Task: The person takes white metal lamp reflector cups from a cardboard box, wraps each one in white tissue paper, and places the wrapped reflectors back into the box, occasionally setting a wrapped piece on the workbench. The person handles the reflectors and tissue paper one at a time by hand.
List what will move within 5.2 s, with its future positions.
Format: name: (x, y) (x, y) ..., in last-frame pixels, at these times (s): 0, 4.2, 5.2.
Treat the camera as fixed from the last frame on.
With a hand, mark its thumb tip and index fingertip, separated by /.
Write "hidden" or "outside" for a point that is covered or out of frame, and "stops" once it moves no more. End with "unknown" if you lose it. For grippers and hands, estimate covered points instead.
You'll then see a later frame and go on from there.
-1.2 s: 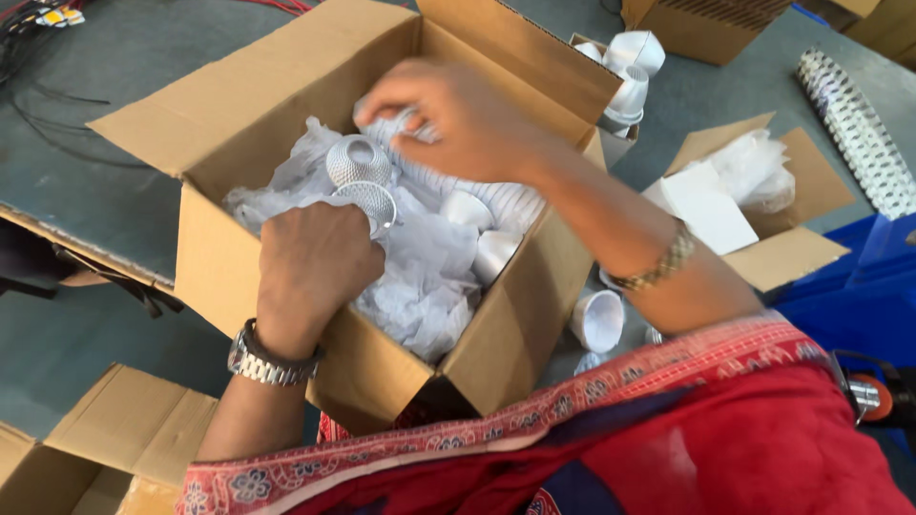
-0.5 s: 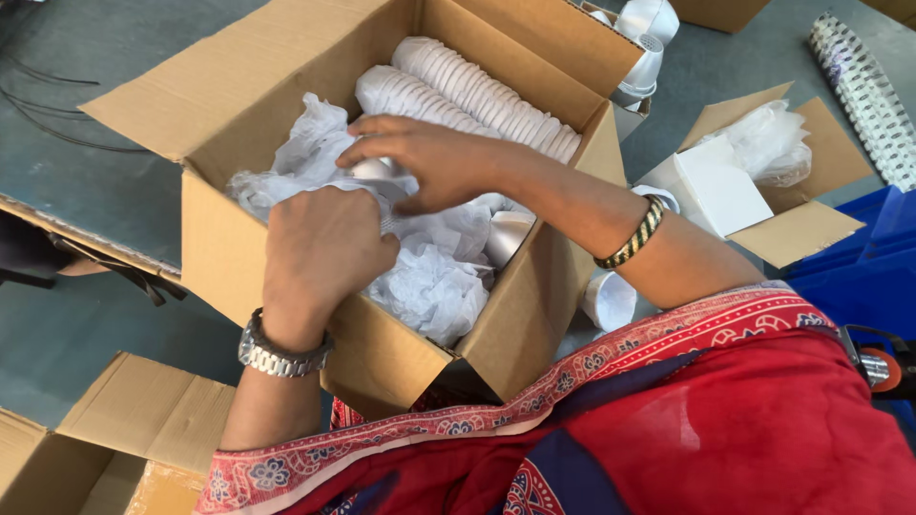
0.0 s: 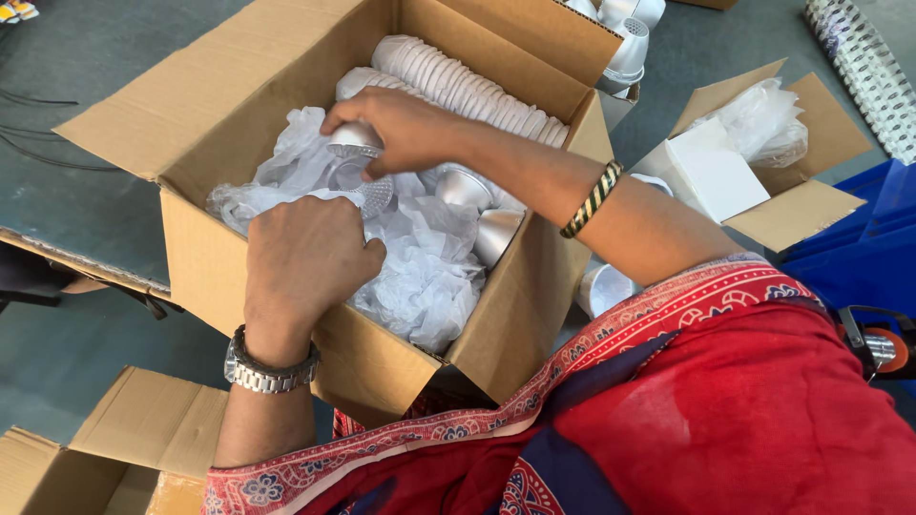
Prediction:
white faceted reflector cup: (355, 140) (660, 305) (682, 319)
right hand: (371, 182)/(329, 131) (747, 505)/(746, 469) (714, 424)/(736, 368)

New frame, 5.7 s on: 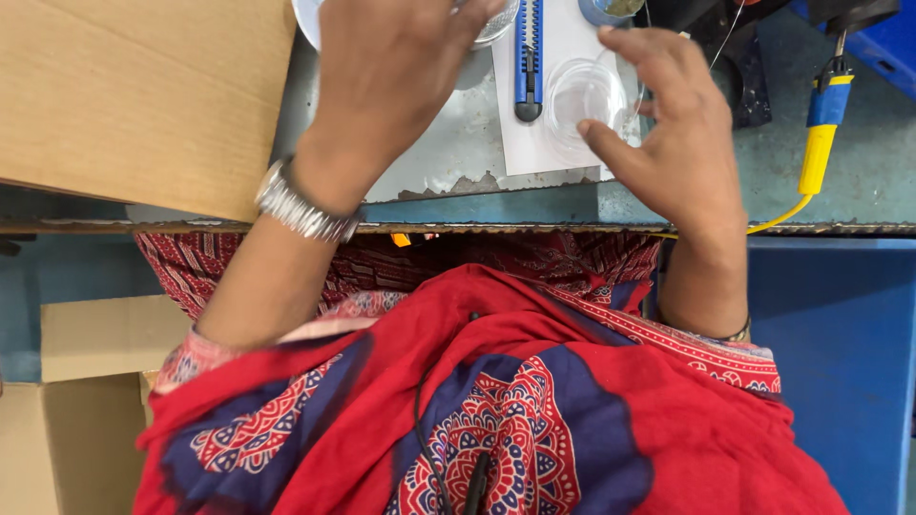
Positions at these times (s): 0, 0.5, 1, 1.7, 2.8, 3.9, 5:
white faceted reflector cup: (490, 17) (403, 141) (434, 141) (470, 176) (476, 170) (491, 199) (519, 152)
clear round plastic lens: (601, 94) (552, 140) (539, 146) (497, 174) (499, 179) (494, 206) (525, 165)
left hand: (470, 13)/(467, 1) (357, 142)/(364, 109) (396, 156)/(431, 82) (462, 168)/(488, 130) (471, 156)/(494, 119) (496, 221)/(493, 170) (515, 171)/(501, 122)
right hand: (594, 132)/(614, 53) (533, 184)/(548, 100) (523, 198)/(555, 84) (491, 231)/(498, 121) (486, 226)/(495, 135) (514, 196)/(491, 163) (572, 161)/(539, 101)

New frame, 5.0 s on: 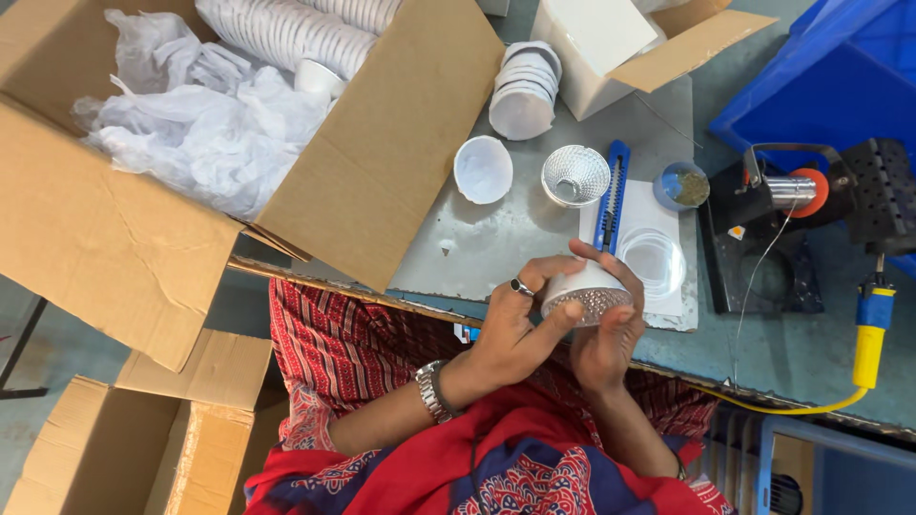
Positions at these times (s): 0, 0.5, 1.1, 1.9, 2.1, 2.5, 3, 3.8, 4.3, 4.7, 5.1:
white faceted reflector cup: (584, 293) (466, 116) hidden hidden hidden hidden hidden hidden hidden hidden hidden
white faceted reflector cup: (575, 176) (575, 176) (575, 176) (561, 185) (570, 184) (525, 224) (542, 275) (554, 287) (552, 291) (551, 295) (558, 296)
clear round plastic lens: (587, 305) (469, 116) hidden hidden hidden hidden hidden hidden hidden hidden hidden
clear round plastic lens: hidden hidden (649, 262) (647, 267) (651, 268) (665, 272) (616, 274) (595, 294) (573, 295) (570, 300) (561, 301)
left hand: (578, 308)/(573, 268) (456, 124)/(446, 106) (513, 215)/(525, 177) (560, 218)/(542, 211) (561, 207)/(548, 198) (518, 237)/(498, 218) (536, 299)/(545, 226) (554, 306)/(564, 249) (553, 292)/(565, 262) (550, 298)/(568, 260) (549, 314)/(563, 259)
right hand: (627, 310)/(606, 259) (625, 291)/(643, 219) (664, 254)/(686, 224) (628, 294)/(647, 235) (633, 297)/(639, 242) (650, 293)/(654, 246) (605, 311)/(619, 254) (584, 338)/(599, 265) (566, 343)/(577, 264) (562, 347)/(572, 271) (552, 338)/(554, 289)

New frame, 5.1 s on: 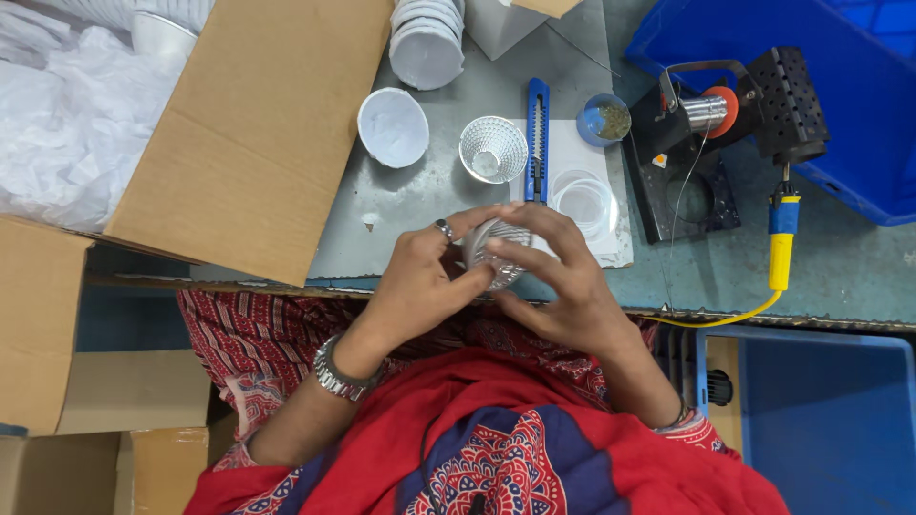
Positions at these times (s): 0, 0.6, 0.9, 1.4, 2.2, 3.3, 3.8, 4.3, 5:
white faceted reflector cup: (495, 252) (507, 253) (507, 254) (501, 250) (471, 223) (496, 223) (454, 127) hidden hidden
white faceted reflector cup: (492, 149) (492, 149) (492, 149) (492, 149) (492, 149) (492, 149) (492, 149) (492, 149) (453, 184)
clear round plastic lens: (501, 255) (512, 263) (515, 270) (499, 269) (474, 240) (496, 226) (457, 129) hidden hidden
left hand: (491, 270)/(497, 210) (504, 281)/(511, 242) (500, 283)/(503, 252) (493, 277)/(475, 240) (483, 249)/(455, 219) (462, 205)/(475, 179) (451, 117)/(452, 120) unknown
right hand: (498, 293)/(492, 244) (528, 259)/(515, 227) (534, 270)/(527, 221) (513, 276)/(498, 235) (506, 245)/(469, 212) (552, 222)/(499, 176) (517, 200)/(518, 145) (608, 176)/(624, 157) (572, 244)/(575, 176)

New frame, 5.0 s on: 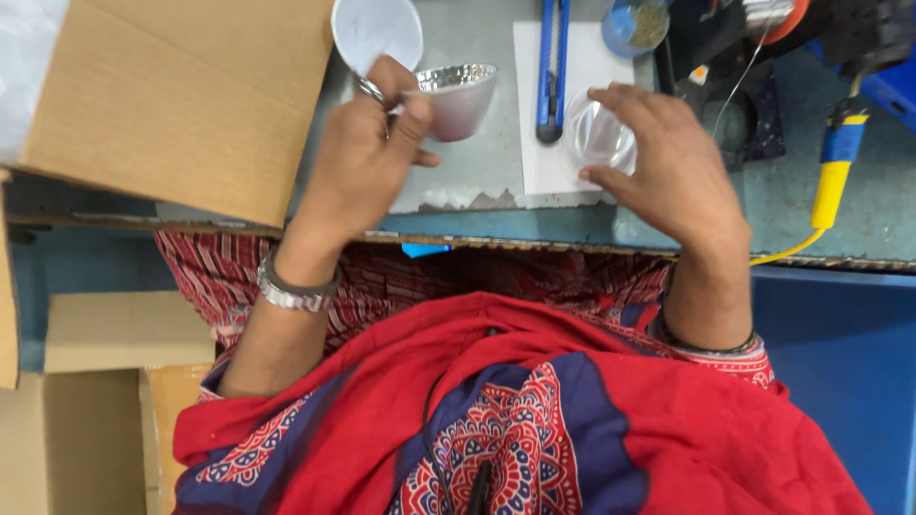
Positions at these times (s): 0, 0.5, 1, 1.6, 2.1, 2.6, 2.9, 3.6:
white faceted reflector cup: (452, 100) (438, 130) (478, 171) (489, 187) (488, 188) (498, 181) stops
clear round plastic lens: (603, 134) (609, 140) (558, 171) (513, 188) (510, 190) (520, 186) (508, 170) (510, 184)
left hand: (421, 101)/(414, 103) (417, 153)/(423, 73) (463, 183)/(492, 121) (475, 182)/(504, 144) (477, 176)/(507, 145) (517, 198)/(524, 132) (514, 185)/(511, 123) (525, 190)/(490, 144)
right hand: (588, 176)/(596, 93) (590, 189)/(636, 81) (546, 221)/(563, 118) (505, 243)/(520, 130) (503, 239)/(510, 138) (510, 221)/(496, 162) (505, 215)/(515, 129) (558, 154)/(528, 127)

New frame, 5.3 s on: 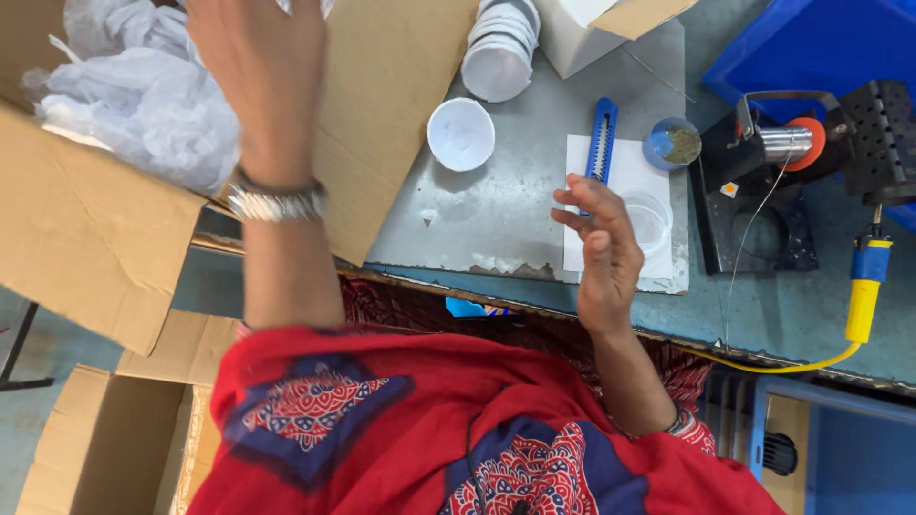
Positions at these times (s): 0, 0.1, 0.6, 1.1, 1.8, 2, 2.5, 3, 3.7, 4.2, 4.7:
tissue-lined reflector cup: (461, 134) (461, 134) (468, 168) (478, 217) (459, 181) (466, 177) (525, 208) (546, 187) (550, 194) stops
white tissue paper sheet: (461, 134) (461, 134) (468, 176) (474, 222) (457, 211) (475, 208) (501, 217) (419, 204) (448, 225) (414, 248) (419, 262)
left hand: outside (405, 79)/(380, 75) (475, 191)/(461, 171) (520, 253)/(517, 171) (424, 154)/(452, 158) (424, 157)/(449, 156) (491, 179)/(492, 175) (378, 140)/(391, 165) (499, 247)/(472, 212) (478, 210)/(452, 171) (452, 198)/(454, 169)
right hand: (599, 235)/(579, 188) (575, 225)/(561, 187) (480, 199)/(494, 187) (479, 258)/(475, 220) (490, 247)/(496, 241) (500, 234)/(504, 193) (536, 191)/(540, 168) (583, 173)/(586, 157) unknown

